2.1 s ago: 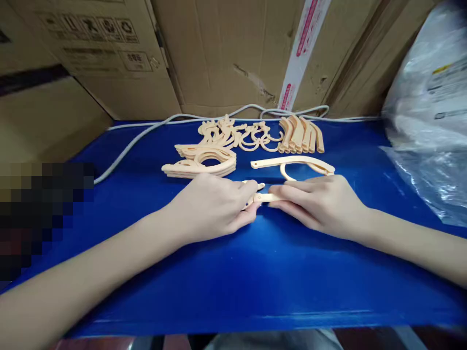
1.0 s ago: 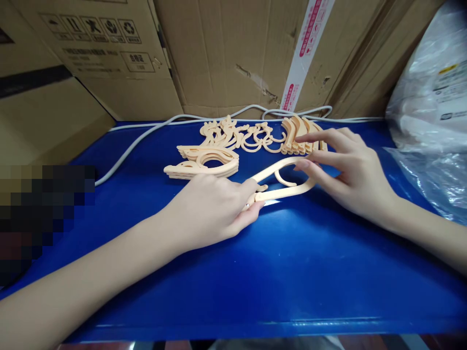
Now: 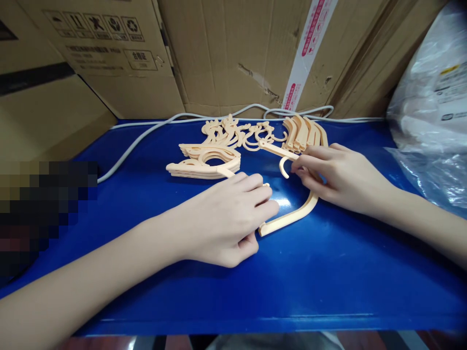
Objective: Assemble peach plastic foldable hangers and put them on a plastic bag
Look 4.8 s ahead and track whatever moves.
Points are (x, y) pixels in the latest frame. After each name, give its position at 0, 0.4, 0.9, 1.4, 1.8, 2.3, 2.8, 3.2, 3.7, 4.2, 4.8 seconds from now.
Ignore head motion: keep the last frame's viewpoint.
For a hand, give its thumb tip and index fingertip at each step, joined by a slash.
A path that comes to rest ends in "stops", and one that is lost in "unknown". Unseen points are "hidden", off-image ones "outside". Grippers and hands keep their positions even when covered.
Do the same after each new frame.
peach foldable hanger body: (296, 187) (297, 189) (298, 190) (296, 186) (297, 207) (313, 243) (281, 243) (253, 201) (271, 202) (270, 196) (270, 191)
small peach hanger extension with notch: (233, 176) (267, 187) (276, 184) (243, 191) (243, 191) (243, 191) (342, 135) (314, 154) (289, 172) (294, 183) (299, 183)
left hand: (253, 225)/(253, 229) (255, 215)/(264, 224) (272, 225)/(267, 226) (270, 231)/(287, 237) (280, 230)/(292, 227) (295, 273)/(314, 268) (283, 231)/(265, 211) (248, 189)/(243, 192) (281, 216)/(276, 197) (278, 207)/(270, 210) (277, 201)/(277, 195)
right hand: (301, 174)/(296, 176) (301, 172)/(297, 172) (299, 171)/(298, 172) (296, 174)/(294, 166) (293, 198)/(287, 194) (273, 192)/(265, 186) (373, 107)/(371, 107) (292, 186)/(287, 190) (296, 179)/(278, 175) (298, 185)/(308, 194) (296, 195)/(291, 200)

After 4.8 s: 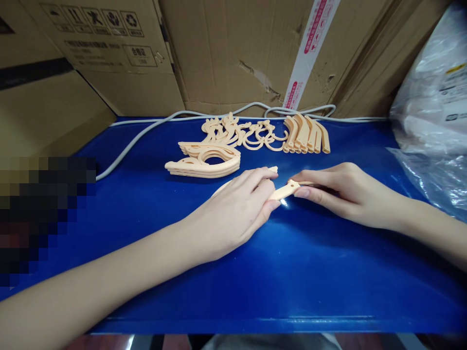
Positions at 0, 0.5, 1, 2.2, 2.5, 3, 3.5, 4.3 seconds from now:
peach foldable hanger body: (270, 191) (270, 191) (271, 193) (270, 194) (270, 195) (271, 195) (272, 195) (259, 210)
small peach hanger extension with notch: (299, 184) (305, 190) (311, 194) (309, 193) (311, 196) (312, 197) (313, 198) (323, 210)
left hand: (277, 201)/(277, 195) (274, 202)/(277, 195) (275, 205)/(278, 196) (277, 210)/(271, 207) (277, 212)/(270, 211) (277, 211)/(269, 213) (277, 212)/(270, 212) (263, 209)/(278, 188)
right hand: (296, 195)/(291, 200) (297, 195)/(280, 186) (296, 198)/(280, 189) (291, 205)/(281, 206) (293, 206)/(278, 201) (293, 204)/(282, 197) (293, 207)/(282, 201) (299, 239)/(304, 224)

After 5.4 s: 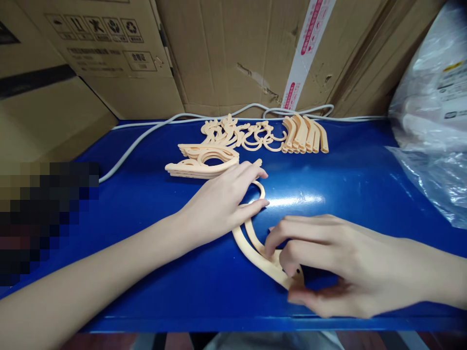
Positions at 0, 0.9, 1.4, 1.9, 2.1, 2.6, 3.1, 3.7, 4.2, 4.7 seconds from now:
peach foldable hanger body: (252, 226) (270, 203) (270, 203) (278, 206) (286, 209) (281, 213) (283, 213) (209, 144) (207, 152) (207, 152)
small peach hanger extension with notch: (269, 255) (282, 200) (282, 197) (287, 199) (295, 200) (278, 196) (282, 197) (206, 134) (206, 144) (204, 143)
left hand: (265, 200)/(266, 180) (246, 190)/(270, 188) (248, 190)/(272, 188) (256, 196)/(276, 185) (259, 210)/(281, 183) (281, 245)/(284, 183) (288, 249)/(281, 187) (207, 154)/(212, 113) (198, 161)/(208, 129) (200, 164)/(212, 129)
right hand: (291, 292)/(299, 288) (298, 193)/(289, 202) (302, 192)/(293, 198) (293, 187)/(285, 188) (293, 185)/(289, 187) (290, 204)/(284, 206) (297, 165)/(292, 176) (288, 186)/(276, 179) stops

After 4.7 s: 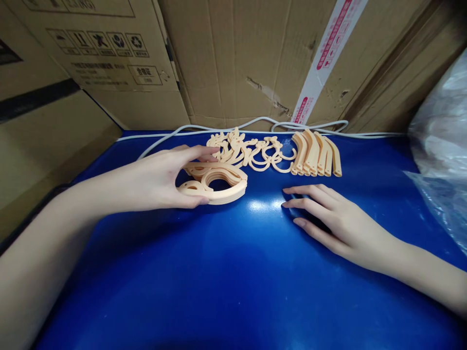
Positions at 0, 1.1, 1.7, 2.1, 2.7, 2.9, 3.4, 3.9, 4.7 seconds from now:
left hand: (206, 195)/(220, 154) (196, 200)/(200, 147) (191, 194)/(201, 148) (184, 156)/(194, 136) (197, 165)/(193, 162) (196, 165)/(193, 161) (190, 162)/(191, 159) (191, 164)/(193, 158) (186, 162)/(193, 156)

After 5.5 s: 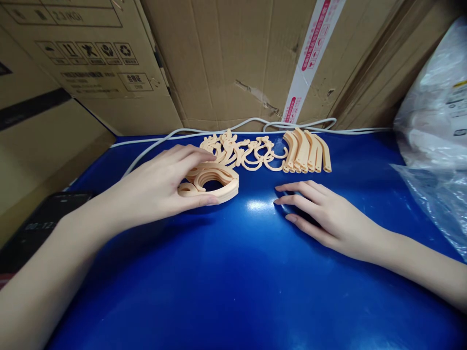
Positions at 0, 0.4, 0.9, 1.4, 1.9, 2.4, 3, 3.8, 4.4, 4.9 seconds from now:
curved peach hanger arm: (325, 153) (325, 153) (325, 153) (325, 153) (324, 152) (340, 156) (311, 256) (291, 265) stops
curved peach hanger arm: (319, 153) (319, 153) (319, 153) (319, 153) (319, 153) (337, 157) (310, 249) (287, 253) stops
peach plastic hanger hook: (273, 159) (273, 159) (273, 159) (273, 159) (273, 159) (273, 159) (273, 159) (273, 159) (267, 178) (296, 214)
left hand: (221, 199)/(218, 164) (204, 204)/(202, 150) (212, 200)/(209, 150) (280, 272)/(286, 225) (277, 266)/(281, 225) (276, 269)/(282, 225) (281, 268)/(284, 207) (269, 263)/(260, 250) (270, 264)/(248, 257) (271, 265)/(247, 261)
right hand: (291, 216)/(276, 208) (291, 217)/(277, 207) (291, 216)/(276, 208) (309, 183)/(302, 178) (318, 149)/(326, 144) (329, 151)/(337, 143) (320, 256)/(323, 247) (288, 182)/(286, 182) (273, 189)/(277, 192) (305, 230)/(311, 236)

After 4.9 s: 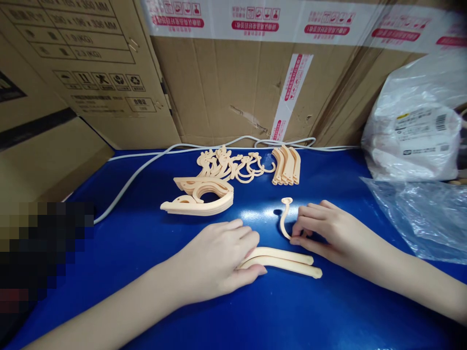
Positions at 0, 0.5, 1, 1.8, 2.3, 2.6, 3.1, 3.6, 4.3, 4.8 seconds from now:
curved peach hanger arm: (281, 263) (281, 264) (282, 264) (280, 262) (280, 262) (285, 263) (289, 259) (286, 253) (310, 263) (257, 274)
peach plastic hanger hook: (284, 222) (291, 228) (286, 226) (285, 224) (286, 222) (284, 215) (268, 191) stops
left hand: (263, 267)/(243, 265) (263, 268)/(241, 266) (264, 268)/(242, 268) (226, 171)/(210, 184) (254, 198)/(240, 203) (259, 273)/(261, 269) (268, 259)/(265, 256) (275, 256)/(258, 251) (272, 241)/(263, 241) (261, 211)/(257, 235)
right hand: (291, 235)/(297, 240) (300, 244)/(306, 250) (296, 241)/(302, 245) (297, 223)/(302, 231) (294, 213)/(279, 211) (281, 204)/(280, 206) (259, 205)/(260, 208) (259, 205)/(259, 207) (261, 203)/(261, 208) (261, 207)/(261, 211)

